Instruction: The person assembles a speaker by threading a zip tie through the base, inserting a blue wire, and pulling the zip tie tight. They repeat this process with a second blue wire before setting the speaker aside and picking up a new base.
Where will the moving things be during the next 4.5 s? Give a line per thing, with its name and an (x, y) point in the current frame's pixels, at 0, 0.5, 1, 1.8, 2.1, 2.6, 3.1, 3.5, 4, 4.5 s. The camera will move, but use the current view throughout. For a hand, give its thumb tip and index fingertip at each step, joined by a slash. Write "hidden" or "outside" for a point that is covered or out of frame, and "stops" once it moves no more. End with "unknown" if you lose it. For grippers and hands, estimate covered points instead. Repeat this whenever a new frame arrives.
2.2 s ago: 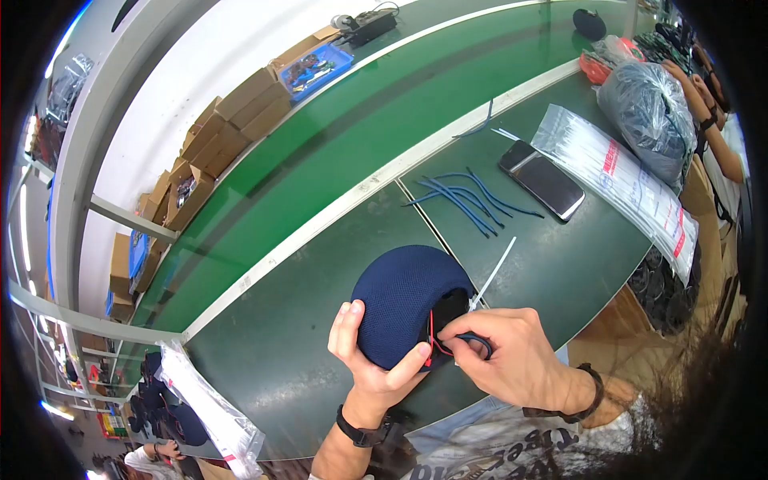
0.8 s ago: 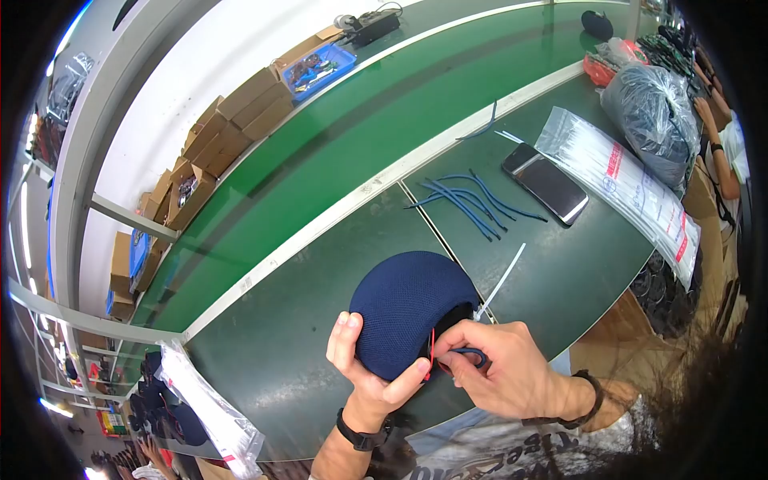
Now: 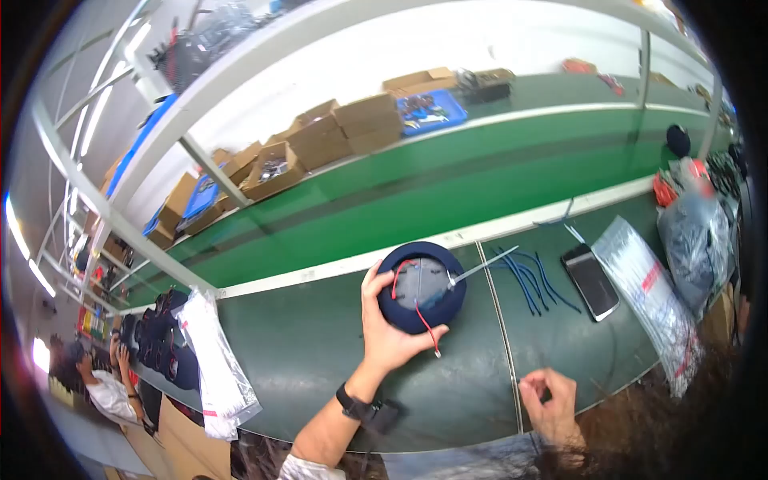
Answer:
navy fabric-covered round speaker: (420, 287) (399, 206) (424, 196) stops
navy fabric-covered round speaker: hidden hidden hidden (179, 364) (169, 364) (426, 373) (464, 383) stops
white zip tie: hidden hidden (604, 263) hidden hidden (541, 381) (555, 380) (529, 374) (544, 383) (542, 382)
left hand: (444, 327)/(387, 274) (411, 226)/(372, 193) (367, 372)/(361, 339) (196, 369)/(175, 372) (189, 376)/(170, 382) (400, 409)/(392, 375) (483, 344)/(484, 341) (479, 350)/(483, 344) stops
right hand: (521, 386)/(525, 382) (517, 392)/(523, 389) (604, 271)/(607, 270) (557, 196)/(560, 193) (520, 226)/(521, 214) (505, 357)/(507, 347) (512, 362)/(511, 352) (504, 359)/(504, 350) stops

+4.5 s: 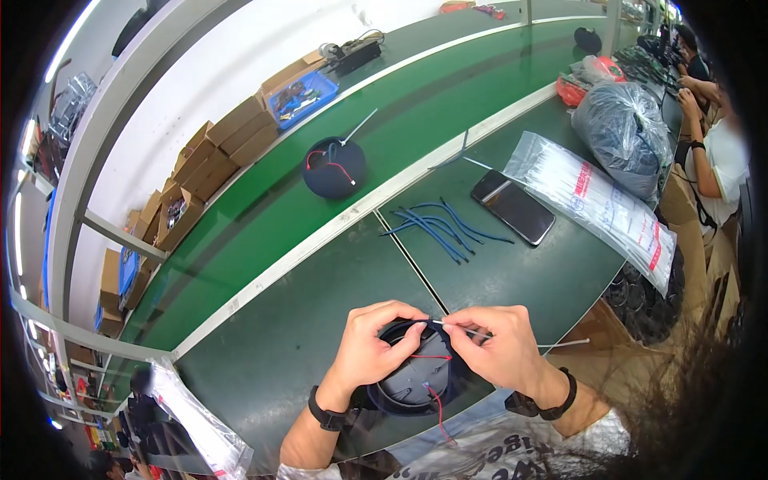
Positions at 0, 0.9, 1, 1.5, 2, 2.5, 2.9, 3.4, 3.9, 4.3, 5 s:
white zip tie: (504, 340) (502, 318) (524, 332) (522, 332) (489, 308) (477, 304) (472, 303) (448, 308) (433, 312) (441, 315) (441, 311)
right hand: (451, 328)/(447, 321) (462, 325)/(462, 314) (454, 326)/(454, 319) (453, 325)/(453, 314) (458, 313)/(459, 307) (445, 312)/(446, 306) (447, 307)/(448, 304) (457, 311)/(462, 307) (441, 311)/(443, 309) (448, 318)/(448, 311) (458, 311)/(455, 306)

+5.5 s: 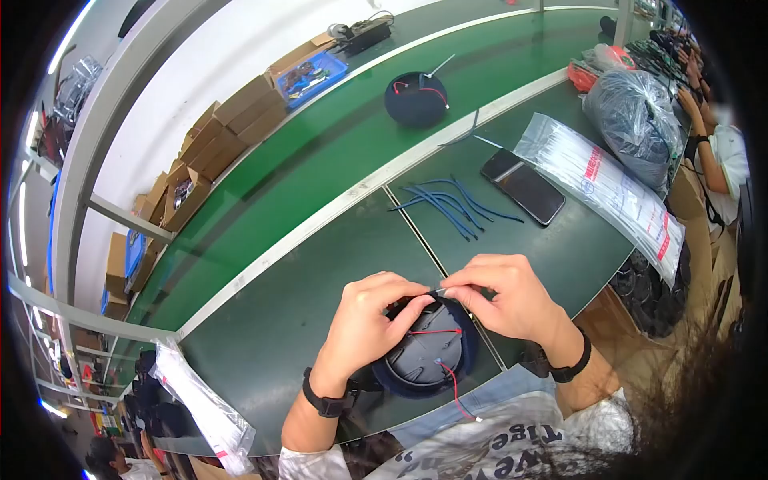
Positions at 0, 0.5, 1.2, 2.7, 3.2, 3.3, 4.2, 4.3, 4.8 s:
white zip tie: (440, 289) (438, 291) (443, 290) (439, 294) (466, 307) (468, 306) (482, 304) (472, 307) (455, 312)
left hand: (426, 299)/(426, 290) (435, 298)/(433, 288) (430, 301)/(428, 291) (438, 303)/(436, 293) (434, 381)/(433, 359) (431, 381)/(432, 361) (439, 298)/(434, 280) (442, 298)/(437, 285) (441, 299)/(440, 288)
right hand: (456, 291)/(451, 285) (451, 289)/(448, 284) (450, 287)/(449, 283) (446, 293)/(442, 290) (481, 338)/(472, 336) (489, 327)/(483, 328) (489, 282)/(483, 272) (474, 291)/(469, 279) (452, 303)/(459, 296)

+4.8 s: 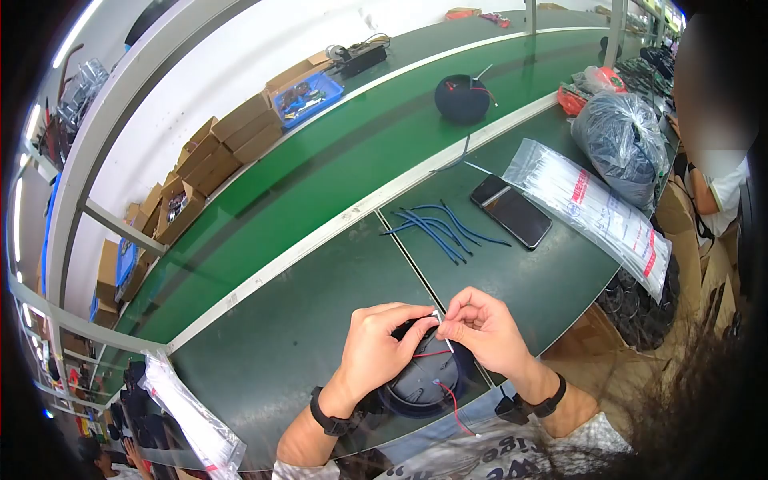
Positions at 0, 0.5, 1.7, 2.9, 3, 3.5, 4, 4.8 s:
navy fabric-covered round speaker: (424, 370) (423, 368) (421, 373) (437, 382) (438, 383) (424, 366) (417, 358) (415, 361)
white zip tie: (444, 332) (442, 331) (444, 324) (456, 325) (455, 328) (471, 372) (466, 388) (457, 395)
left hand: (431, 320)/(430, 310) (427, 325)/(433, 311) (436, 329)/(437, 322) (443, 356)/(437, 342) (437, 358)/(434, 337) (407, 411)/(382, 326) (419, 408)/(396, 318) (430, 413)/(391, 328)
right hand: (441, 324)/(448, 317) (442, 320)/(447, 307) (439, 335)/(450, 339) (474, 281)/(460, 284) (473, 287)/(454, 285) (456, 403)/(455, 321) (438, 413)/(436, 313) (452, 410)/(436, 321)

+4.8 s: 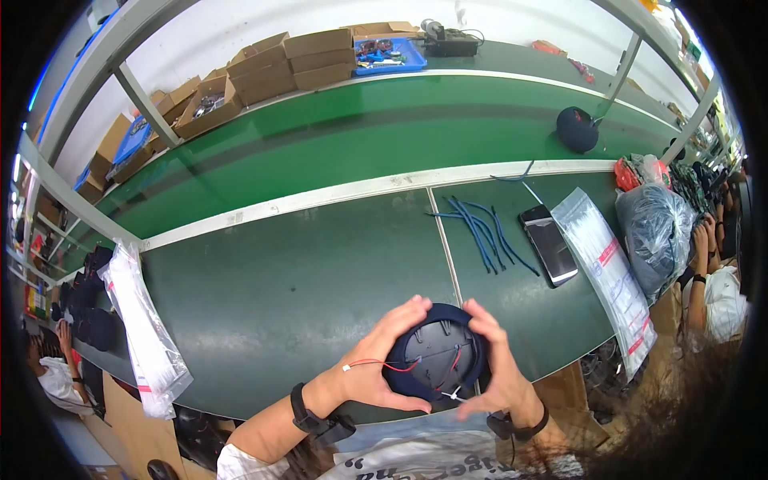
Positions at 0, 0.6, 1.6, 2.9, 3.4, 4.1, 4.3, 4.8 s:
navy fabric-covered round speaker: (434, 353) (429, 356) (435, 334) (439, 333) (440, 331) (437, 332) (438, 332) (441, 318)
white zip tie: (462, 400) (463, 410) (467, 385) (476, 383) (479, 384) (466, 382) (464, 383) (479, 295)
left hand: (426, 410)/(427, 311) (444, 400)/(439, 309) (418, 379)/(415, 289) (399, 375)/(374, 311) (455, 381)/(466, 369) (397, 315)/(411, 291) (405, 318)/(426, 283) (380, 265)/(415, 276)
right hand: (450, 414)/(470, 319) (456, 349)/(439, 317) (482, 313)/(456, 284) (519, 336)/(498, 307) (473, 390)/(482, 382) (487, 306)/(470, 284) (471, 305)/(448, 285) (513, 254)/(464, 257)

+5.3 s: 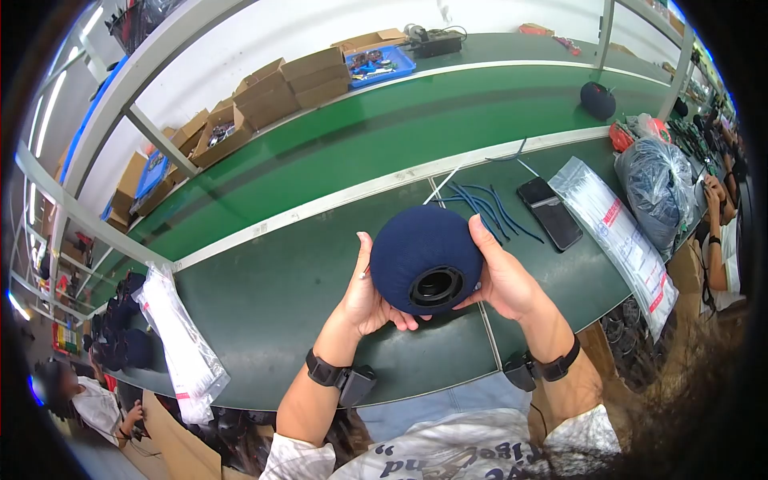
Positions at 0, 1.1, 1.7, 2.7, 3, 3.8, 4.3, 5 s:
navy fabric-covered round speaker: (426, 260) (442, 306) (443, 307) (443, 305) (444, 305) (438, 286) stops
white zip tie: (440, 187) (472, 342) (476, 344) (486, 343) (485, 347) (495, 285) (511, 277) (511, 277)
short blue wire: hidden hidden hidden hidden hidden (474, 200) (386, 289) (418, 310)
left hand: (350, 229)/(427, 253) (438, 349)/(438, 271) (444, 349)/(441, 282) (455, 346)/(467, 330) (454, 344)/(468, 335) (440, 332)/(418, 277) (374, 276)/(392, 286) (387, 285)/(416, 255)
right hand: (475, 212)/(436, 236) (462, 326)/(452, 265) (465, 316)/(458, 272) (492, 351)/(500, 344) (491, 358)/(500, 352) (476, 223)/(487, 215) (427, 324)/(424, 307) (438, 302)/(433, 289)

